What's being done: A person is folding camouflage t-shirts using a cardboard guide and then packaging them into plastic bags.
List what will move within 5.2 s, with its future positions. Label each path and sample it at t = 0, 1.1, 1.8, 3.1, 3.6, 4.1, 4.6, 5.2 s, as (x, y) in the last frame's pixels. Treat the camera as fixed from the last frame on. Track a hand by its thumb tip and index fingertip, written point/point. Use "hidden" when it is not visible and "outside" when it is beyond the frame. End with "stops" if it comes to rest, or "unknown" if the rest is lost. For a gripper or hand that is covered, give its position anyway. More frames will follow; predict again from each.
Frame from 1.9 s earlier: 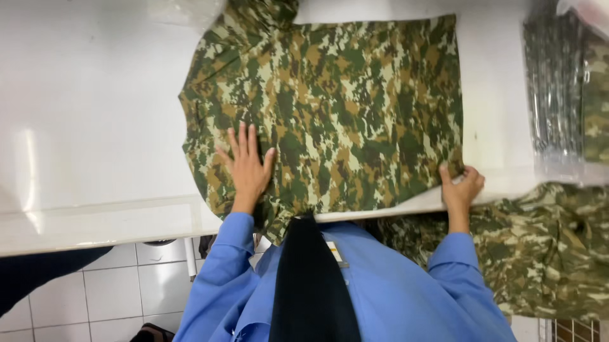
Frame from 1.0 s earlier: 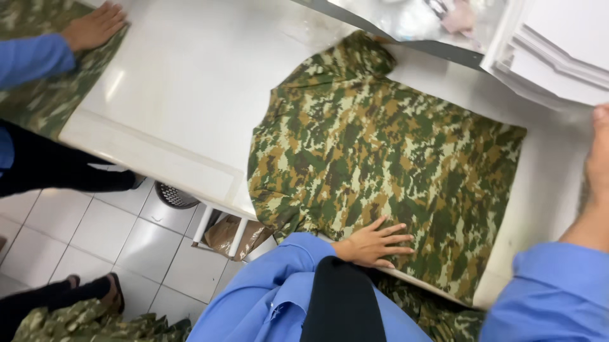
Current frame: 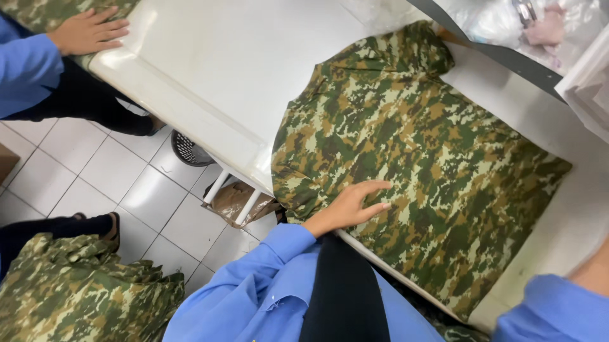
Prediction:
camouflage t-shirt: (409, 161) (439, 179) (438, 165) (452, 186) (435, 179) (429, 173) (423, 169) (420, 177)
white cardboard folding guide: hidden (379, 144) (366, 140) (387, 124) stops
left hand: (387, 215)/(394, 193) (305, 131)/(305, 130) (295, 144)/(286, 135) (301, 165)/(296, 150) (286, 131)/(281, 139) (284, 130)/(281, 135) (287, 137)/(279, 138) (341, 153)/(335, 136)
right hand: (546, 148)/(555, 150) (432, 185)/(442, 182) (421, 187)/(430, 187) (393, 197)/(406, 187) (488, 305)/(497, 310) (506, 268)/(511, 271) (496, 256)/(511, 262) (492, 236)/(508, 232)

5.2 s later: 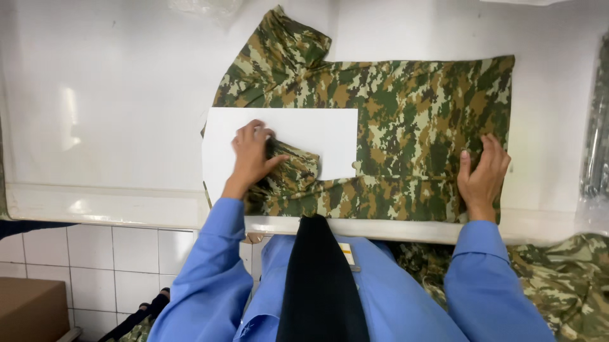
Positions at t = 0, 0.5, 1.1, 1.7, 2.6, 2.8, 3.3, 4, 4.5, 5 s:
camouflage t-shirt: (371, 138) (378, 136) (369, 146) (349, 141) (356, 134) (360, 130) (313, 147) (324, 148) (314, 157) (313, 155)
small clear plastic clip: hidden hidden hidden hidden hidden hidden hidden (205, 171) (201, 188) (203, 173)
left hand: (285, 158)/(271, 145) (290, 37)/(271, 17) (247, 188)/(240, 180) (255, 167)/(257, 177) (264, 152)/(267, 154) (268, 154)/(266, 153) (269, 150)/(268, 147) (267, 150)/(269, 152) (261, 156)/(245, 148) (259, 151)/(243, 146)
right hand: (468, 156)/(483, 142) (507, 77)/(536, 53) (492, 161)/(495, 149) (290, 165)/(292, 159) (272, 175)/(266, 164) (274, 171)/(270, 164) outside (274, 125)/(266, 124) (256, 143)/(256, 144) (256, 141)/(254, 144)

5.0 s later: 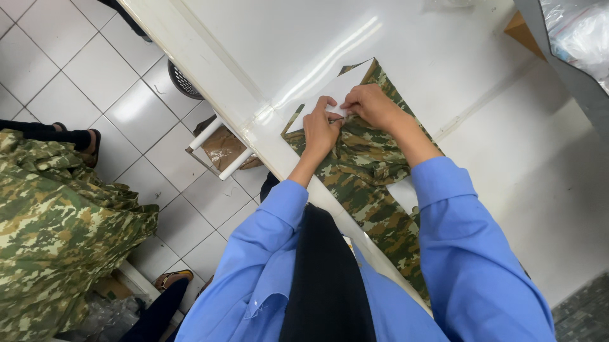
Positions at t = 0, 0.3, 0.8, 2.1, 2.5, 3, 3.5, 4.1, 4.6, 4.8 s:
camouflage t-shirt: (381, 171) (381, 174) (408, 199) (416, 196) (417, 195) (472, 252) (426, 187) (413, 176) (452, 198) (433, 186)
white cardboard folding guide: (338, 88) (338, 88) (338, 88) (338, 88) (338, 88) (338, 88) (338, 88) (392, 108) (382, 222) (376, 244)
small clear plastic clip: (345, 114) (352, 124) hidden (501, 207) (501, 207) (501, 207) hidden hidden hidden hidden
left hand: (342, 125)/(337, 108) (341, 121)/(339, 111) (375, 113)/(385, 90) (393, 190)/(421, 183) (403, 198)/(425, 185) (431, 246)/(457, 235) (378, 229)/(373, 230) (343, 146)/(336, 130) (402, 185)/(419, 169) (365, 201)/(373, 184)
right hand: (347, 114)/(343, 115) (358, 127)/(347, 118) (473, 284)/(487, 280) (423, 250)/(424, 256) (497, 276)/(507, 294) outside (392, 139)/(409, 124) (423, 237)/(428, 245) (437, 231)/(457, 237) (435, 222)/(460, 218)

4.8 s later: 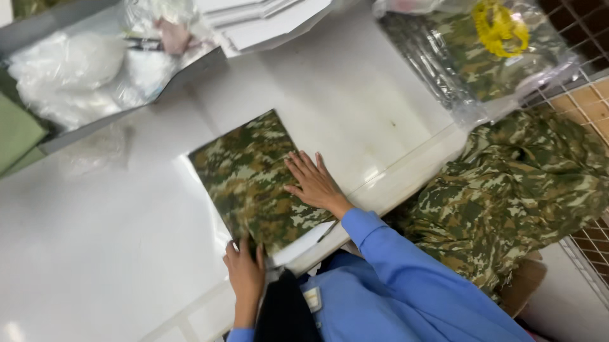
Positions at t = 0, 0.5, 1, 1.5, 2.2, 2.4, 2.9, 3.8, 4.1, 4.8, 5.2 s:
camouflage t-shirt: (262, 181) (271, 186) (269, 176) (271, 178) (263, 196) stops
white cardboard folding guide: (303, 244) (323, 236) (330, 224) (332, 223) (325, 232) stops
clear plastic bag with yellow emblem: hidden hidden outside outside (292, 171) (254, 183) (206, 200) (205, 213) (198, 223) (190, 218) (188, 217)
left hand: (262, 248)/(249, 237) (302, 232)/(287, 216) (312, 214)/(299, 200) (307, 211)/(296, 202) (270, 165)/(281, 175) (223, 190)/(224, 186) (288, 239)/(273, 225) (260, 225)/(258, 224) (226, 226)/(230, 229) (284, 256)/(281, 250) (253, 275)/(229, 271)
right hand: (286, 191)/(289, 165) (401, 39)/(396, 38) outside outside (285, 222)/(292, 221) (278, 267)/(281, 259) (297, 213)/(297, 207) (279, 224)/(290, 221) (283, 220)/(290, 213) (274, 235)/(256, 229) (275, 227)/(258, 214)

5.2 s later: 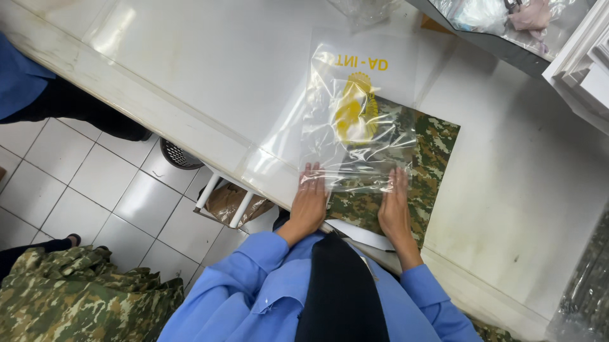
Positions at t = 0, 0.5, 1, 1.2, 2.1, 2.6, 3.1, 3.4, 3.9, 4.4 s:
camouflage t-shirt: (390, 171) (390, 171) (390, 171) (390, 171) (390, 171) (390, 171) (390, 171) (390, 171) (378, 171) (401, 136)
white cardboard folding guide: (362, 235) (362, 235) (362, 235) (362, 235) (362, 235) (362, 235) (362, 235) (362, 235) (365, 241) (411, 203)
clear plastic bag with yellow emblem: (360, 114) (360, 45) (373, 21) (384, 42) (406, 60) (409, 69) (411, 74) (395, 90) (384, 159) (400, 138)
left hand: (333, 197)/(326, 174) (335, 119)/(331, 97) (358, 97)/(350, 80) (374, 125)/(365, 107) (464, 108)/(464, 107) (463, 137)/(462, 137) (353, 122)/(353, 117) (329, 150)/(324, 152) (315, 228)/(308, 229) (364, 227)/(359, 229)
right hand: (386, 195)/(390, 174) (400, 97)/(402, 72) (387, 83)/(394, 51) (408, 115)/(410, 87) (459, 133)/(452, 139) (443, 155)/(438, 152) (447, 144)/(447, 142) (432, 169)/(430, 168) (423, 253)/(422, 252) (400, 210)/(402, 212)

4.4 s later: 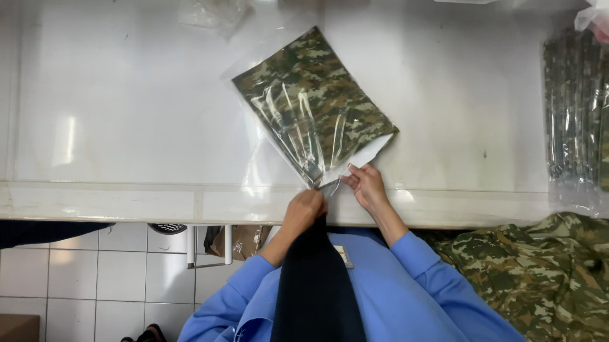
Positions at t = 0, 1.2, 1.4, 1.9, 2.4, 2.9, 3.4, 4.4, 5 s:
camouflage t-shirt: (314, 106) (280, 115) (293, 112) (276, 97) (291, 113) (300, 115) (302, 107) (321, 115) outside
white cardboard folding guide: (362, 157) (345, 155) (352, 152) hidden hidden hidden hidden hidden hidden
clear plastic bag with yellow emblem: (309, 109) (280, 121) (296, 116) (275, 99) (292, 115) (303, 118) (307, 111) (331, 118) outside
left hand: (322, 204)/(318, 208) (328, 184)/(322, 166) (314, 198)/(316, 174) (274, 118)/(284, 114) (227, 140)/(218, 130) (300, 145)/(293, 119) (335, 188)/(337, 159) (302, 170)/(298, 171) (444, 166)/(442, 164)
right hand: (349, 170)/(352, 171) (342, 175)/(340, 168) (383, 144)/(375, 144) (340, 126)/(338, 127) (341, 188)/(345, 183) (342, 205)/(343, 202) (382, 169)/(382, 170) (381, 158)/(382, 159) outside

